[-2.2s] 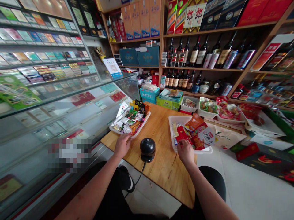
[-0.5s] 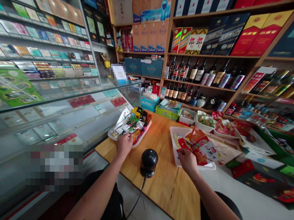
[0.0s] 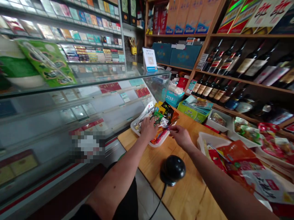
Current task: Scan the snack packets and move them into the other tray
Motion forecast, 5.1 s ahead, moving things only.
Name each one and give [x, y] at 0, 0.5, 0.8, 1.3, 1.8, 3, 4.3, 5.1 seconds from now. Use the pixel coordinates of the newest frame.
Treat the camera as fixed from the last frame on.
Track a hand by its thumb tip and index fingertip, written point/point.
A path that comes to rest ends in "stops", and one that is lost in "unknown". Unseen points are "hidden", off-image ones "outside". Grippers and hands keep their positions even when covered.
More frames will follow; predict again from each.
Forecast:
small green snack packet: [158, 116] [158, 116] [160, 116] [164, 119] [171, 127] [177, 140] [181, 143] [221, 152]
left hand: [157, 124]/[155, 118] [156, 125]/[155, 120] [155, 121]/[155, 122] [155, 124]/[154, 119] [164, 131]/[164, 130] [177, 140]/[176, 133] [182, 145]/[181, 145] [226, 159]/[231, 148]
right hand: [171, 131]/[170, 130] [158, 122]/[158, 120] [159, 120]/[162, 120] [162, 126]/[166, 123] [173, 135]/[174, 136] [186, 142]/[188, 141] [196, 151]/[194, 155] [242, 168]/[242, 156]

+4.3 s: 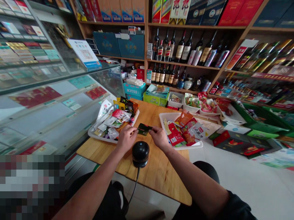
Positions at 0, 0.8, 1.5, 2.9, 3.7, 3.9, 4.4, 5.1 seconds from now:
small green snack packet: [144, 129] [171, 124] stops
long white sachet: hidden hidden hidden hidden [122, 127] [135, 129] [144, 129] [146, 132]
left hand: [138, 131]/[139, 131] [170, 127]/[173, 118] [127, 138]/[128, 136] unknown
right hand: [150, 131]/[150, 134] [181, 128]/[182, 121] [169, 140]/[167, 136] [145, 130]/[143, 129] [140, 127]/[139, 125] [146, 128]/[146, 129] [156, 129]/[155, 132] [159, 133]/[158, 136]

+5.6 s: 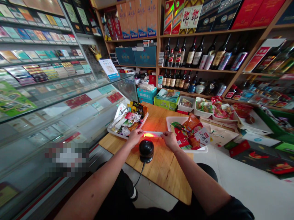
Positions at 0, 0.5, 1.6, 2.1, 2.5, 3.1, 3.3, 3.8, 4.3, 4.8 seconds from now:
long white sachet: [153, 134] [153, 133] [178, 134] [177, 142] stops
left hand: [145, 133]/[145, 133] [145, 132]/[145, 133] [176, 130]/[178, 126] [167, 128]/[168, 125] [135, 138]/[135, 139] [113, 157]/[112, 162] [114, 158]/[113, 162] [117, 157]/[116, 160] [117, 156]/[117, 159] [133, 139]/[134, 134]
right hand: [162, 135]/[162, 137] [163, 135]/[162, 138] [186, 145]/[186, 145] [183, 151]/[181, 151] [173, 158]/[172, 160] [167, 162]/[167, 164] stops

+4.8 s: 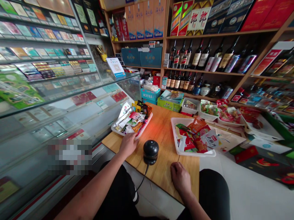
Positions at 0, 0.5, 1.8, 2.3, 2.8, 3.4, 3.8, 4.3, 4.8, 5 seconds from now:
long red snack stick: hidden hidden [142, 125] [143, 129] [146, 133] [146, 134] [146, 135] [152, 129] [176, 131] [185, 131]
left hand: [138, 139]/[138, 134] [138, 146]/[139, 144] [133, 123]/[133, 122] [133, 128]/[131, 127] [137, 132]/[134, 131] [138, 133]/[135, 131] [138, 134]/[135, 131] [146, 127]/[142, 125] [174, 125]/[170, 123] [185, 125]/[182, 123]
right hand: [173, 166]/[172, 168] [173, 164]/[171, 165] [156, 126]/[154, 127] [156, 129]/[155, 130] [157, 134]/[156, 135] [158, 136]/[157, 136] [158, 137]/[157, 137] [165, 132]/[165, 132] [189, 138]/[189, 138] [196, 141]/[196, 141]

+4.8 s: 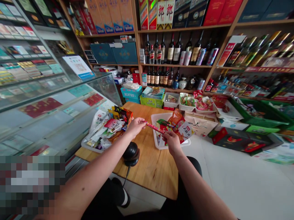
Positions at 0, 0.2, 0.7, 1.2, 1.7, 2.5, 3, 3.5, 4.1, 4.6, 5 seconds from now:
long red snack stick: [154, 128] [162, 127] [165, 129] stops
small dark snack stick: hidden hidden hidden hidden [109, 129] [122, 133] [124, 134] [126, 136] [128, 137] [128, 137] [132, 133]
left hand: [148, 123]/[145, 121] [159, 122]/[157, 120] [154, 123]/[154, 122] unknown
right hand: [163, 134]/[164, 133] [170, 135]/[171, 135] [169, 133]/[169, 132] [159, 131]/[159, 131] [150, 132]/[151, 132] [130, 133]/[129, 134] [132, 134]/[131, 135] [132, 137]/[132, 138] [135, 139]/[134, 140] [136, 139]/[135, 140] [140, 135]/[138, 136]

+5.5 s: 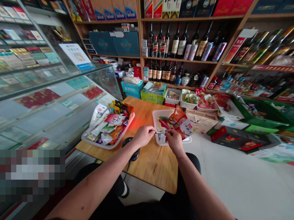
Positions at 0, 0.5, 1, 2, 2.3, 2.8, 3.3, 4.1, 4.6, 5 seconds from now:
small dark snack stick: [160, 133] [169, 139] [159, 134] hidden hidden hidden hidden hidden hidden hidden
green and white snack packet: [108, 129] [108, 129] [108, 129] [100, 122] [107, 126] [113, 123] [124, 123] [130, 128] [131, 129] [133, 127]
left hand: [155, 131]/[157, 134] [164, 138]/[166, 136] [129, 131]/[130, 130] [90, 123]/[92, 124] [95, 126]/[99, 125] [112, 130]/[112, 133] [119, 127]/[119, 130] [124, 130]/[122, 134] [125, 130]/[124, 134] [126, 127]/[127, 130]
right hand: [166, 133]/[165, 132] [175, 136]/[175, 134] [161, 132]/[161, 132] [125, 125]/[124, 126] [118, 123]/[118, 120] [121, 126]/[124, 127] [131, 128]/[133, 131] [136, 133]/[136, 135] [137, 134]/[137, 135] [139, 132]/[138, 133]

